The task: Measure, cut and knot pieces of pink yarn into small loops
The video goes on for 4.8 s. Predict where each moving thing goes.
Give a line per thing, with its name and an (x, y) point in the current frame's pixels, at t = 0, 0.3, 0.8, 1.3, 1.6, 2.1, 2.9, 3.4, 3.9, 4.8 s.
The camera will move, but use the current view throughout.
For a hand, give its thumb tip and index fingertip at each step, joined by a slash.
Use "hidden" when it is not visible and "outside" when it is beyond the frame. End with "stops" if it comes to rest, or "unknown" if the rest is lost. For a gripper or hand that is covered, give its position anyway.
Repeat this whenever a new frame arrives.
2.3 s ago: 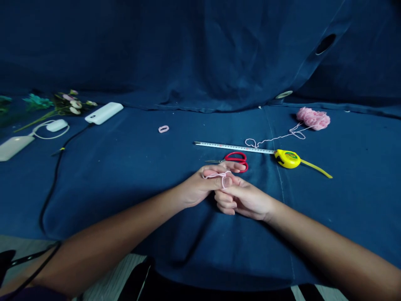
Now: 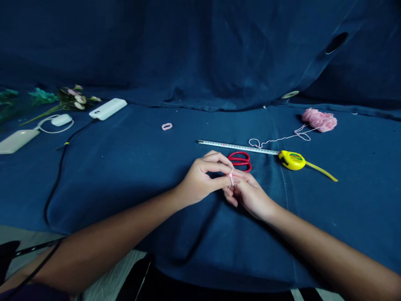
short pink yarn piece: (231, 177) (232, 176) (233, 180) (225, 168) (222, 168) (222, 167) (225, 168) (226, 169) stops
left hand: (238, 182)/(242, 177) (239, 180)/(243, 176) (239, 184)/(241, 179) (232, 167)/(235, 172) (229, 166)/(229, 177) (231, 167)/(232, 176) (232, 172)/(233, 170) (231, 171)/(232, 169) (228, 170)/(229, 171) (231, 175)/(230, 174)
right hand: (226, 175)/(227, 186) (231, 176)/(220, 169) (230, 182)/(218, 175) (228, 172)/(221, 183) (226, 174)/(217, 175) (226, 173)/(219, 173) (231, 168)/(227, 175) (236, 166)/(235, 174) (234, 169)/(233, 178) (238, 173)/(230, 173)

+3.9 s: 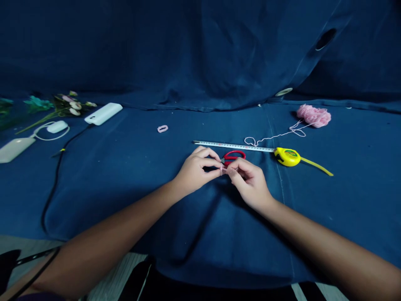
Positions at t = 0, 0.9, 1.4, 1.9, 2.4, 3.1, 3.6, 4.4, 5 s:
short pink yarn piece: (222, 170) (224, 171) (223, 172) (221, 168) (217, 171) (212, 166) (219, 167) (219, 176) (223, 169)
left hand: (224, 170)/(225, 171) (227, 174)/(226, 173) (223, 172)/(225, 173) (228, 171)/(230, 166) (228, 173)/(232, 173) (225, 167)/(225, 171) (227, 170)/(230, 163) (225, 175)/(222, 179) (227, 173)/(230, 167)
right hand: (229, 169)/(228, 177) (233, 173)/(225, 173) (228, 176)/(218, 172) (233, 163)/(229, 170) (220, 176)/(219, 180) (222, 171)/(222, 175) (231, 165)/(231, 175) (226, 173)/(222, 180) (236, 164)/(234, 165)

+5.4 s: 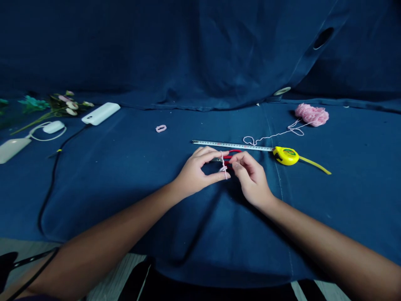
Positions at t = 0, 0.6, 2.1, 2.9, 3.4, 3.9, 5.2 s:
short pink yarn piece: (224, 168) (221, 165) outside outside stops
left hand: (229, 176)/(230, 154) (232, 188)/(221, 135) (215, 152)/(218, 158) (212, 151)/(216, 154) (214, 152)/(217, 152) (215, 155)/(219, 151) (218, 161)/(215, 162)
right hand: (234, 162)/(232, 167) (221, 173)/(217, 170) outside (245, 135)/(243, 140) (245, 138)/(248, 141) (239, 138)/(238, 143) (222, 163)/(220, 162)

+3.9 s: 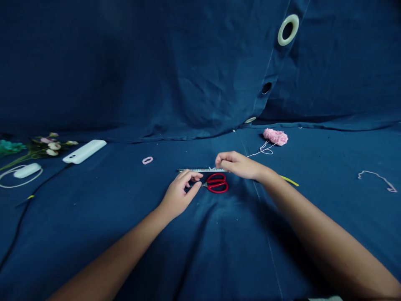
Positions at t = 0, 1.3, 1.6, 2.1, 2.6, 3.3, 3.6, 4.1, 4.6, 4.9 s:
ball of pink yarn: (275, 137) (275, 137) (275, 137) (269, 139) (263, 141) (263, 140) (257, 143) (262, 150) (257, 151) (257, 151)
left hand: (200, 183)/(203, 178) (204, 188)/(202, 188) (201, 185)/(200, 189) (177, 166)/(177, 170) (178, 167)/(179, 169) (177, 168)/(176, 171) (173, 163)/(172, 163) (223, 184)/(220, 186) (222, 184)/(219, 188) (219, 182)/(218, 189)
right hand: (219, 165)/(218, 169) (209, 189)/(207, 188) (207, 189)/(204, 184) (219, 163)/(227, 170) (253, 160)/(256, 166) (253, 162)/(254, 165) (242, 167)/(242, 171) (226, 183)/(226, 186) (225, 183)/(226, 186) (226, 182)/(225, 183)

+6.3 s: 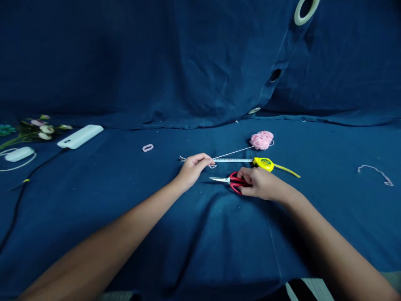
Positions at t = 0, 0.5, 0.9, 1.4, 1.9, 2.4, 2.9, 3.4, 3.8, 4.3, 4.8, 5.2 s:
red-handled scissors: (233, 181) (235, 184) (234, 184) (235, 185) (235, 184) (235, 185) (234, 184) (234, 181) (234, 184) (243, 173) (234, 184) (217, 204)
left hand: (212, 160)/(215, 166) (210, 157)/(213, 162) (213, 160)/(215, 164) (214, 160)/(216, 164) (217, 164)/(219, 168) (219, 165)/(222, 154) (215, 159)/(223, 153) (219, 162)/(220, 170) (223, 170)/(224, 177) (228, 183)/(228, 190) (212, 157)/(216, 160) (200, 148)/(208, 155)
right hand: (237, 190)/(242, 186) (232, 185)/(236, 196) (229, 182)/(234, 196) (229, 181)/(235, 197) (228, 183)/(236, 197) (228, 184)/(238, 197) (229, 185)/(237, 196) (231, 178)/(237, 197) (231, 179)/(234, 198) (241, 169)/(238, 187) (227, 195)/(229, 188) (223, 216)/(221, 207)

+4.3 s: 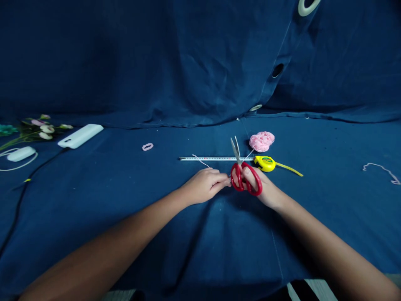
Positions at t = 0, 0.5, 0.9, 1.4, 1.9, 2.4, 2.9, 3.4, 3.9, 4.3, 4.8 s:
short pink yarn piece: hidden (210, 165) (205, 161) (212, 173) (219, 172) (224, 167) (222, 161) (225, 157) (220, 162) (221, 159) (217, 160)
red-handled scissors: (243, 171) (234, 182) (217, 203) (213, 204) stops
left hand: (229, 182)/(228, 188) (211, 154)/(216, 157) (199, 146)/(207, 153) (210, 162)/(222, 179) (224, 179)/(227, 178) (216, 166)/(216, 171) (206, 156)/(202, 167) (198, 155)/(197, 164) (198, 164)/(197, 171) (195, 153)/(185, 163) (189, 155)/(191, 162)
right hand: (241, 167)/(238, 186) (227, 193)/(229, 187) (223, 215)/(221, 205) (222, 184)/(224, 181) (218, 184)/(226, 188) (237, 168)/(238, 173) (242, 163)/(246, 168) (248, 162)/(253, 169) (246, 159)/(252, 164) stops

